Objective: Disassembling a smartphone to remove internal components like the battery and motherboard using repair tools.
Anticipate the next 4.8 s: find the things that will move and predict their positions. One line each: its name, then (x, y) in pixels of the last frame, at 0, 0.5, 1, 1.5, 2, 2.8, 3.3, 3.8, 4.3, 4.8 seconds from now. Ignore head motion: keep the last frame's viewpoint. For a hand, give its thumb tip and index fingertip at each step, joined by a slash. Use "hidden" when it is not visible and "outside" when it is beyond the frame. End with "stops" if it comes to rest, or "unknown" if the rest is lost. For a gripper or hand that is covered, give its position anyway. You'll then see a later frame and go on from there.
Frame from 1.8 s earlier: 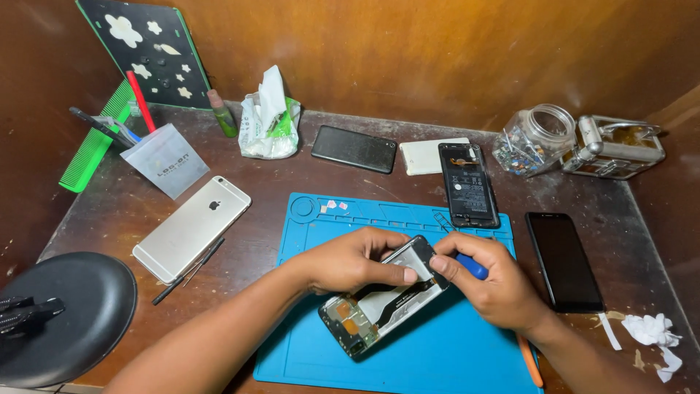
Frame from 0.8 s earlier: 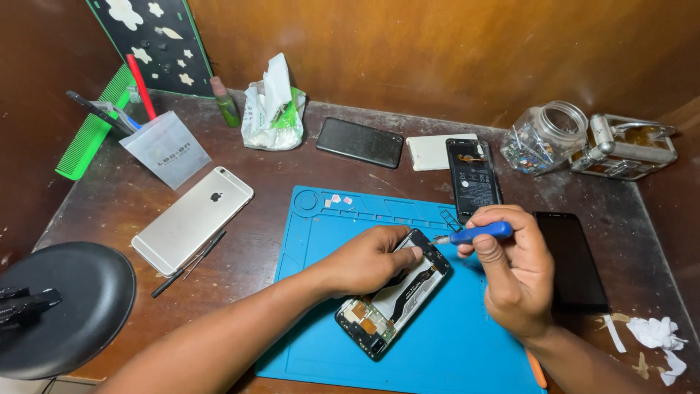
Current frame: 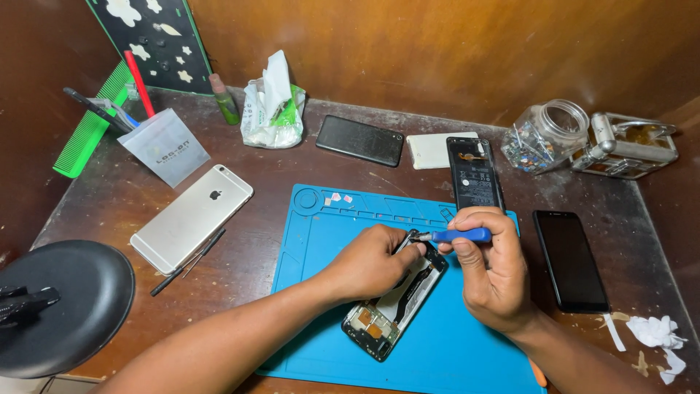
blue-handled screwdriver: (453, 235) (449, 243) (440, 243) (436, 241) (442, 238) (443, 242) (443, 240) (444, 240) (448, 236) (454, 234)
right hand: (461, 240)/(459, 226) (439, 249)/(454, 230) (435, 247)/(442, 239) (439, 245)/(438, 237) (449, 241)/(446, 225) (442, 241)/(437, 231) (445, 237)/(444, 232) (445, 239)/(446, 236) (450, 233)/(452, 231) (451, 230)/(452, 219)

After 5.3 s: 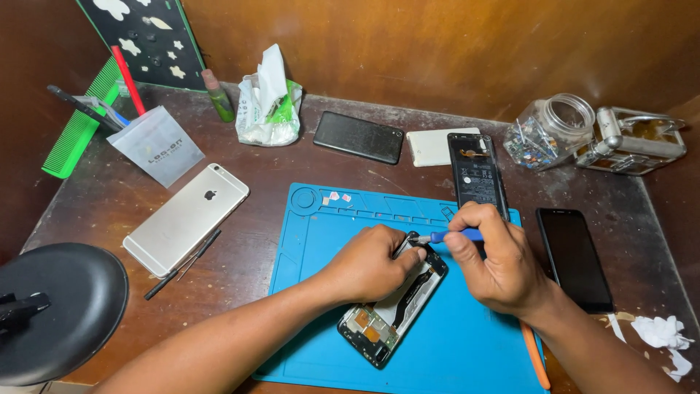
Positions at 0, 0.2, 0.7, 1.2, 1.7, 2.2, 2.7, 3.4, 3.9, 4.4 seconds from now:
blue-handled screwdriver: (452, 235) (451, 237) (442, 245) (437, 245) (446, 245) (444, 244) (448, 241) (446, 244) (450, 246) (450, 249)
right hand: (454, 233)/(451, 231) (452, 235)/(449, 224) (443, 249)/(440, 239) (446, 251)/(444, 244) (440, 250)/(448, 238) (439, 244)/(441, 235) (446, 240)/(446, 231) (443, 251)/(442, 236) (450, 248)/(440, 235) (453, 254)/(450, 232)

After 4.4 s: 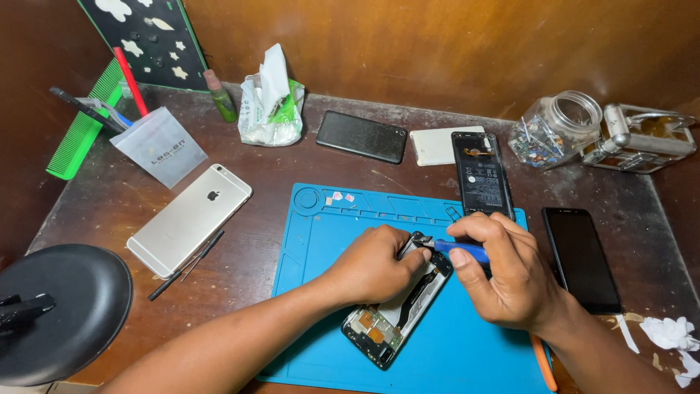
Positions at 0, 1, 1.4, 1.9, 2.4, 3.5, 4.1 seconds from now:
right hand: (458, 255)/(454, 232) (461, 239)/(457, 230) (460, 239)/(456, 227) (447, 245)/(461, 227) (455, 237)/(443, 226) stops

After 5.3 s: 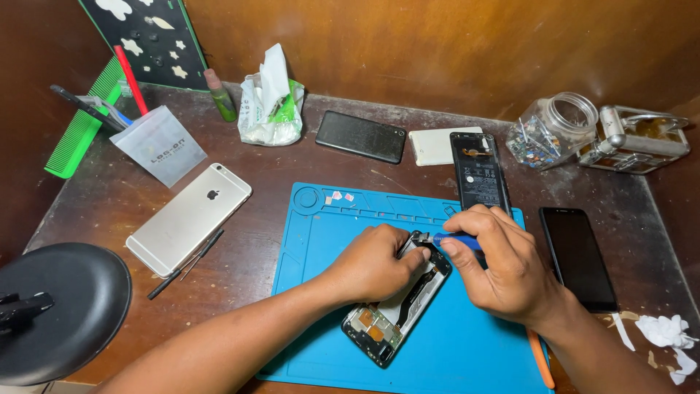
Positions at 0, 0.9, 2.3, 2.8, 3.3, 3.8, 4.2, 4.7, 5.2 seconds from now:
blue-handled screwdriver: (452, 241) (455, 236) (444, 227) (448, 228) (449, 231) (437, 236) (437, 237) (448, 210) (457, 229)
right hand: (448, 239)/(442, 227) (454, 233)/(454, 217) (440, 234)/(452, 213) (447, 233)/(458, 209) (441, 237)/(457, 206) (450, 241)/(438, 222) (448, 241)/(439, 229) (452, 208)/(455, 205) (455, 233)/(463, 236)

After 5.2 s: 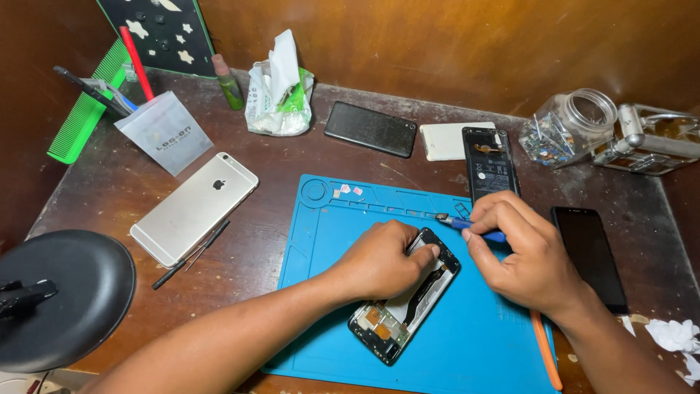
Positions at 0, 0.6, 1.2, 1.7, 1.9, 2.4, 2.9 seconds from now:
blue-handled screwdriver: (470, 228) (475, 249) (474, 245) (492, 225) (491, 219) (469, 229) (468, 228)
left hand: (438, 248)/(405, 267) (435, 248)/(406, 267) (436, 249)/(405, 267) (436, 243)/(429, 249) (435, 242)/(425, 259) (434, 241)/(419, 259) (434, 241)/(417, 260)
right hand: (468, 232)/(477, 236) (480, 259)/(445, 229) (482, 254)/(449, 217) (487, 230)/(485, 220) (486, 228)/(481, 208) (459, 240)/(480, 217) (458, 237)/(478, 215)

